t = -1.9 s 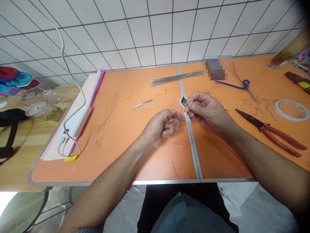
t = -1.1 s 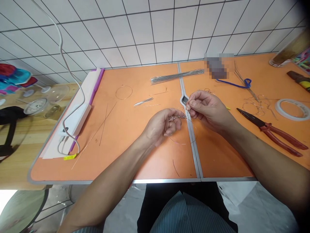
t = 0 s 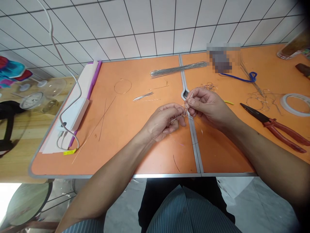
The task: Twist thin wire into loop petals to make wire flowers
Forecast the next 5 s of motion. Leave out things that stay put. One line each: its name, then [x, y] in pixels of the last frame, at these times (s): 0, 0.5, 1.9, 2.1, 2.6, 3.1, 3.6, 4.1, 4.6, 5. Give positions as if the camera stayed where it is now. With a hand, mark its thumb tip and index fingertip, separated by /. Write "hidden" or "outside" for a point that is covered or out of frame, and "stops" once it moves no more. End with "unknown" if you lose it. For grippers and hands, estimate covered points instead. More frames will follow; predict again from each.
thin silver wire with loop petals: [184, 114] [184, 114] [180, 116] [178, 111] [175, 108] [174, 109] [187, 113] stops
left hand: [184, 109]/[183, 113] [184, 109]/[183, 115] [183, 105]/[177, 112] [181, 101]/[176, 107] [177, 97]/[172, 103] [174, 99]/[171, 104] [191, 113]/[185, 116] [190, 108]/[188, 113] [186, 111]/[183, 112] [187, 112]/[184, 113]
right hand: [187, 100]/[191, 102] [186, 100]/[191, 103] [195, 98]/[196, 92] [203, 95]/[202, 93] [178, 110]/[181, 114] [177, 108]/[178, 116] [183, 95]/[186, 102] [185, 92]/[193, 103] [188, 92]/[194, 98] [189, 93]/[194, 99]

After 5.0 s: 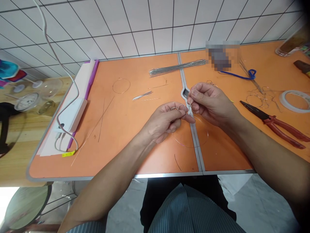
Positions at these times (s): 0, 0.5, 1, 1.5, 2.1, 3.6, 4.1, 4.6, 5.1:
thin silver wire with loop petals: [187, 111] [187, 112] [187, 113] [186, 112] [188, 113] [185, 107] [185, 105] [183, 107] [185, 108]
yellow-handled needle-nose pliers: hidden hidden hidden hidden hidden [215, 103] [217, 106] [215, 86] [209, 82]
left hand: [188, 111]/[185, 112] [189, 114]/[185, 114] [188, 107]/[187, 113] [181, 98]/[187, 112] [188, 113]/[184, 116] [189, 103]/[178, 109] [190, 101]/[178, 107] [188, 103]/[178, 110] [189, 109]/[176, 115]
right hand: [190, 91]/[195, 97] [191, 91]/[195, 96] [193, 89]/[196, 93] [195, 88]/[196, 93] [195, 89]/[196, 93] [216, 107]/[219, 101] [220, 108]/[219, 105] [202, 100]/[204, 96] [191, 102]/[198, 90]

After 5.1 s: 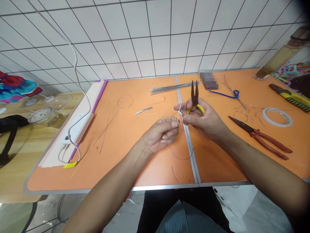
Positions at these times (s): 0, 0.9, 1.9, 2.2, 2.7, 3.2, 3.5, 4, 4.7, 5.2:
thin silver wire with loop petals: [178, 123] [182, 131] [183, 130] [183, 130] [184, 129] [185, 131] [184, 131] [168, 110] [162, 104] [165, 109]
yellow-handled needle-nose pliers: [195, 104] [197, 104] [191, 109] [189, 110] [192, 108] [192, 108] [191, 109] [188, 125] [175, 130] [177, 132]
left hand: [181, 124]/[172, 128] [187, 129]/[191, 132] [183, 126]/[182, 129] [184, 125]/[180, 129] [183, 127]/[182, 127] [184, 124]/[183, 128] [182, 124]/[181, 128] [162, 107]/[161, 112] [151, 102]/[151, 110] [154, 108]/[155, 116]
right hand: [183, 119]/[189, 109] [186, 122]/[190, 109] [181, 120]/[187, 116] [180, 121]/[185, 117] [179, 119]/[188, 115] [178, 118]/[188, 114] [177, 118]/[186, 115] [181, 127]/[183, 129] [170, 132]/[176, 132] [174, 134]/[178, 135]

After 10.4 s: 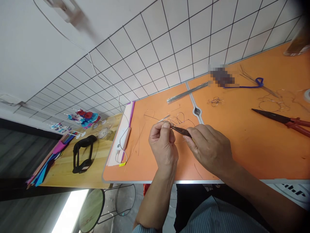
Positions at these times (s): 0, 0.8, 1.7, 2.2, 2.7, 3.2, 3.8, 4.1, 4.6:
thin silver wire with loop petals: [177, 120] [178, 120] [180, 110] [178, 112] stops
yellow-handled needle-nose pliers: [187, 133] [188, 133] [190, 118] [188, 118] stops
left hand: [168, 121]/[169, 128] [169, 121]/[169, 128] [175, 108]/[174, 110] stops
right hand: [186, 134]/[190, 135] [188, 134]/[189, 135] [188, 117]/[190, 125] [185, 118]/[189, 126] [184, 118]/[190, 126] [186, 118]/[189, 126] [186, 118]/[190, 126] [185, 118]/[191, 126] [184, 118]/[191, 127]

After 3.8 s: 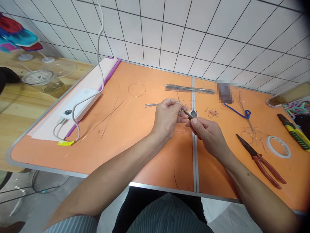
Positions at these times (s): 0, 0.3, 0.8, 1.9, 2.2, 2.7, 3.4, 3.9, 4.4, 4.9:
right hand: [192, 119]/[188, 129] [191, 119]/[189, 130] [191, 118]/[189, 131] [190, 119]/[188, 131] [190, 119]/[186, 130] [192, 121]/[190, 133] [192, 122]/[196, 134] [192, 122]/[199, 134] [192, 123]/[200, 135] [192, 125]/[193, 132]

